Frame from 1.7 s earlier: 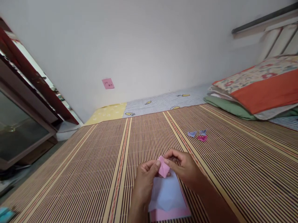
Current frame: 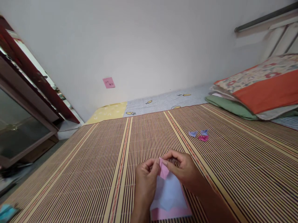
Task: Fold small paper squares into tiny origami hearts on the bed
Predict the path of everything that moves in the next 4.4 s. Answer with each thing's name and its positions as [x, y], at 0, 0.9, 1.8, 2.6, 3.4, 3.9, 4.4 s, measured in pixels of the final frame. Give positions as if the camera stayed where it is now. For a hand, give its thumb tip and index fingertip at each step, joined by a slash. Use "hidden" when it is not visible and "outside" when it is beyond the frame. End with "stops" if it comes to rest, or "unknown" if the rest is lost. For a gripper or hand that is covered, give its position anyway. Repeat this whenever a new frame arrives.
small folded light pink paper: [163, 169] [164, 171] [154, 164] [156, 165] stops
left hand: [162, 158]/[165, 168] [165, 161]/[166, 170] [155, 158]/[155, 162] [158, 160]/[160, 164] [160, 158]/[161, 157] [158, 159]/[160, 161] [157, 158]/[160, 163]
right hand: [162, 160]/[162, 163] [163, 160]/[164, 163] [157, 166]/[154, 172] [159, 163]/[160, 169] [161, 156]/[163, 164] stops

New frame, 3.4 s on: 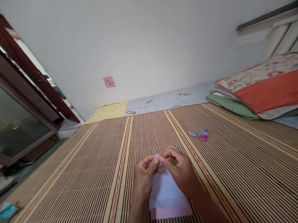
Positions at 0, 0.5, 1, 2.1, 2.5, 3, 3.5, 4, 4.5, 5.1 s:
left hand: [161, 158]/[162, 157] [158, 158]/[160, 161] [158, 158]/[160, 162] [156, 155]/[159, 159] [155, 155]/[158, 160] [155, 155]/[158, 161] [161, 159]/[161, 162] [162, 158]/[162, 164] [159, 157]/[161, 160] [159, 158]/[161, 165]

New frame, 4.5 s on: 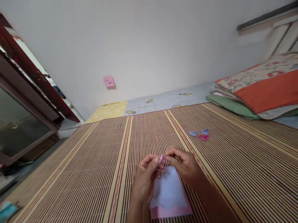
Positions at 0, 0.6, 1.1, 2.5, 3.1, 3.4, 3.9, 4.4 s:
small folded light pink paper: [161, 161] [161, 162] [162, 166] [167, 166] [162, 160] stops
left hand: [159, 156]/[161, 160] [159, 158]/[161, 164] [163, 163]/[164, 167] [169, 165]/[165, 167] [161, 160]/[159, 164] [161, 158]/[159, 163] stops
right hand: [166, 156]/[166, 161] [164, 159]/[164, 164] [162, 161]/[163, 165] [164, 159]/[166, 165] [167, 155]/[170, 164] [166, 155]/[166, 161] [165, 155]/[164, 157] [163, 155]/[162, 159]

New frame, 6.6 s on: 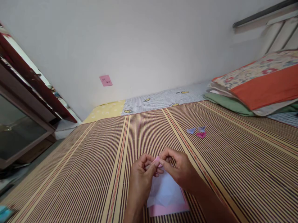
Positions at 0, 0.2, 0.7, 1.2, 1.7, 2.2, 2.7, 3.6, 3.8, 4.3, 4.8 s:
small folded light pink paper: [157, 162] [155, 160] [157, 161] [156, 162] [156, 160] [156, 162] [160, 162] [158, 157] [157, 156] [152, 156] [155, 156]
left hand: [160, 158]/[159, 164] [156, 156]/[155, 161] [157, 159]/[156, 164] [157, 159]/[156, 165] [154, 158]/[153, 165] [153, 154]/[156, 167] [159, 159]/[156, 170] [157, 158]/[157, 158] [156, 157]/[156, 158] [151, 158]/[150, 159] [155, 157]/[153, 158]
right hand: [160, 159]/[161, 164] [160, 158]/[161, 159] [162, 157]/[165, 165] [158, 158]/[163, 170] [162, 156]/[165, 164] [160, 157]/[165, 166] [158, 158]/[161, 166] [159, 150]/[161, 162] [159, 150]/[160, 161] [155, 157]/[156, 154] [162, 156]/[156, 157]

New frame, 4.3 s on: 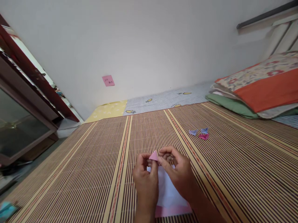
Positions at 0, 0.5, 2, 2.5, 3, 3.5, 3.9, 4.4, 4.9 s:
small folded light pink paper: [155, 157] [159, 157] [162, 162] [161, 163] [163, 165] [160, 164] [159, 162] [159, 161] [158, 164]
left hand: [154, 158]/[153, 159] [158, 158]/[156, 159] [160, 156]/[162, 158] [159, 156]/[161, 161] [161, 158]/[163, 161] [157, 156]/[159, 160] [156, 155]/[156, 159] [156, 155]/[155, 158] [158, 157]/[158, 161]
right hand: [159, 158]/[159, 154] [165, 156]/[159, 157] [164, 156]/[162, 158] [164, 156]/[161, 158] [164, 157]/[163, 163] [162, 158]/[165, 166] [160, 163]/[164, 171] [159, 164]/[162, 172] [159, 159]/[166, 172]

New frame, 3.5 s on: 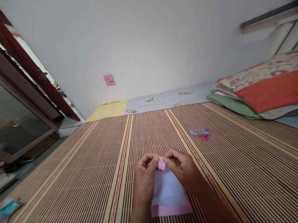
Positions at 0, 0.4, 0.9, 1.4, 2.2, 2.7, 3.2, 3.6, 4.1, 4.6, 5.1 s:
small folded light pink paper: [162, 164] [160, 162] [160, 160] [160, 163] [163, 163] [165, 165] [167, 164] [162, 157] [158, 155] stops
left hand: [159, 156]/[160, 159] [157, 155]/[157, 158] [157, 155]/[156, 157] [159, 157]/[159, 161] [161, 156]/[163, 167] [162, 157]/[163, 168] [167, 167]/[166, 161] [161, 162]/[158, 156] [158, 161]/[159, 158] [158, 160]/[158, 159] [159, 158]/[158, 158]
right hand: [164, 158]/[166, 165] [161, 162]/[166, 171] [160, 164]/[164, 172] [161, 159]/[167, 172] [163, 157]/[168, 167] [162, 155]/[166, 164] [164, 152]/[167, 162] [166, 150]/[162, 152] [163, 158]/[160, 157] [162, 157]/[162, 159] [163, 157]/[163, 160]

